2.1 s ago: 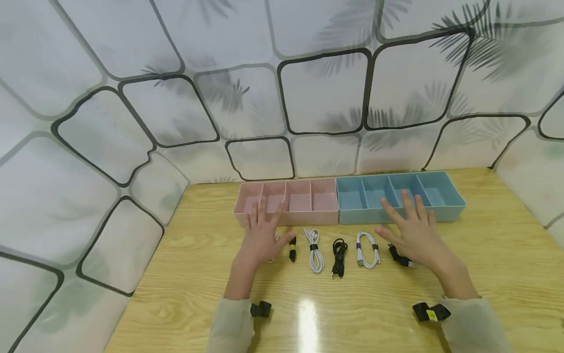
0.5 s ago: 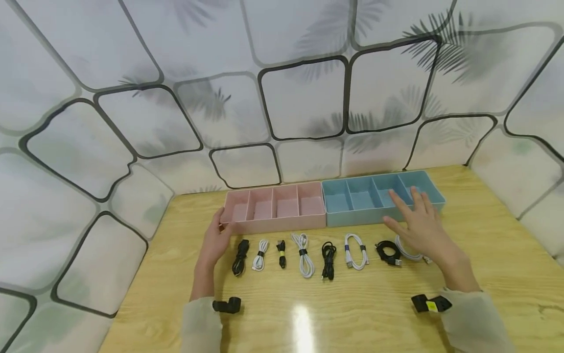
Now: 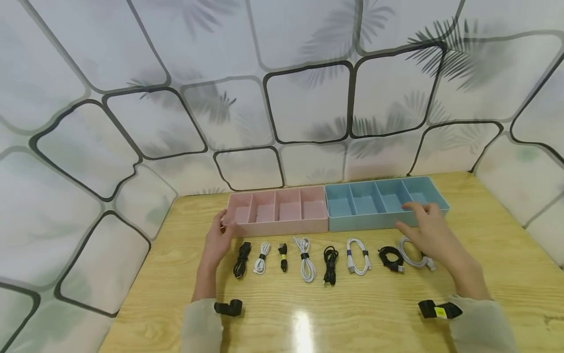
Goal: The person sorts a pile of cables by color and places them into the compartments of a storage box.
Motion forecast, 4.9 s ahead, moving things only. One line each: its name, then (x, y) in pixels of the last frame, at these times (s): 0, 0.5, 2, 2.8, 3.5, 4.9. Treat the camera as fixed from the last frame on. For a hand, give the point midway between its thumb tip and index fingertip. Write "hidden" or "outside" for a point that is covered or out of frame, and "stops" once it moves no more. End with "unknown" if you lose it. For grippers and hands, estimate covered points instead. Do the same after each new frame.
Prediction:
round coiled white cable: (413, 253) (413, 253) (405, 236) (338, 218) (321, 202) (314, 203)
right hand: (398, 215) (411, 235) (401, 228) (344, 213) (330, 197) (321, 193)

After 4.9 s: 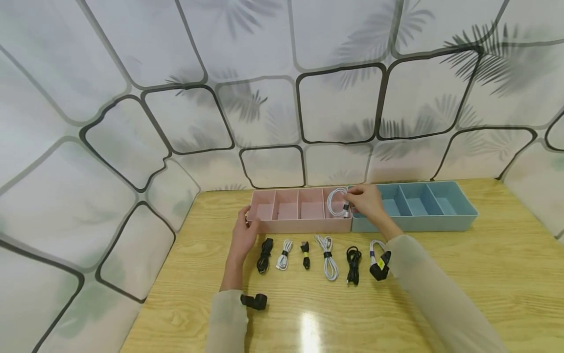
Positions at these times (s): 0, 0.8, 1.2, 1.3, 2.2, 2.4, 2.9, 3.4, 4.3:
right hand: (344, 194) (344, 194) (344, 193) (344, 193) (351, 193) (355, 195) (365, 203) (377, 213) (380, 230)

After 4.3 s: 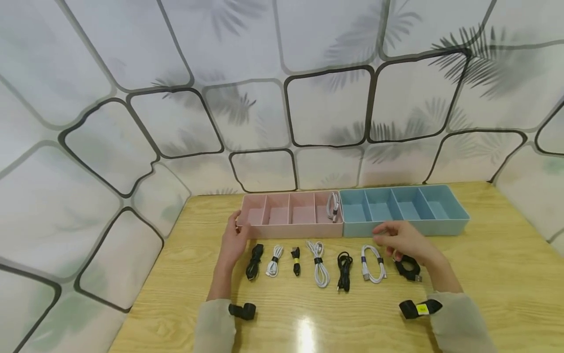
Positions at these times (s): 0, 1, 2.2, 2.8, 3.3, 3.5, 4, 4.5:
right hand: (372, 235) (374, 241) (373, 252) (374, 257) (371, 252) (370, 251) (371, 247) (371, 244)

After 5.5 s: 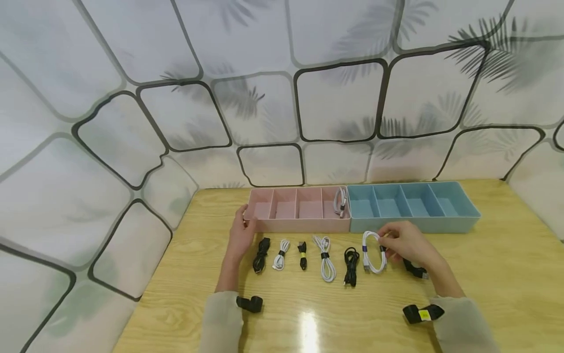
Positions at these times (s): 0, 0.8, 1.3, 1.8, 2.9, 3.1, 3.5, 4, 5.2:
white looped cable with two dark ties: (375, 252) (362, 252) (349, 245) (334, 236) (317, 207) (315, 204) (314, 203) (315, 203) (306, 209)
right hand: (375, 239) (364, 238) (352, 231) (339, 224) (325, 197) stops

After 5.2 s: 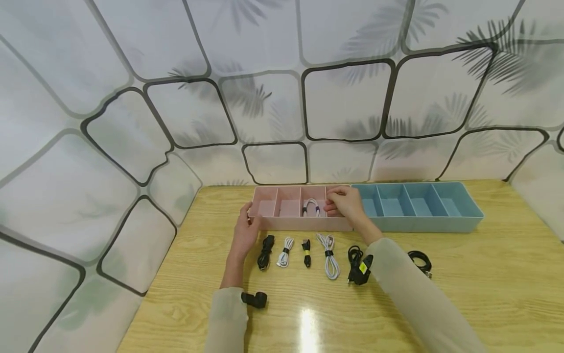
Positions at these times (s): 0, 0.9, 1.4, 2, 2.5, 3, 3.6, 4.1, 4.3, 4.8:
right hand: (328, 193) (339, 202) (338, 220) (336, 239) (334, 247) (332, 253) (332, 250) (326, 248) (325, 251) (323, 255)

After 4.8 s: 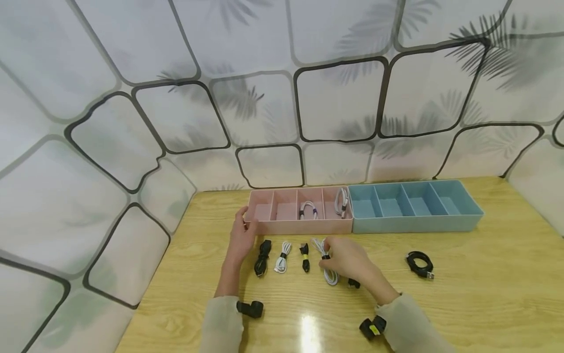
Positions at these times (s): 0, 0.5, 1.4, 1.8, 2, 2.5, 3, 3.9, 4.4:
long white cable bundle with black strap: (327, 260) (328, 257) (327, 245) (323, 238) (319, 234) (315, 228) (310, 221) (300, 209) (297, 205)
right hand: (321, 259) (323, 254) (327, 244) (323, 238) (319, 233) (315, 226) (311, 221) (300, 209) (295, 205)

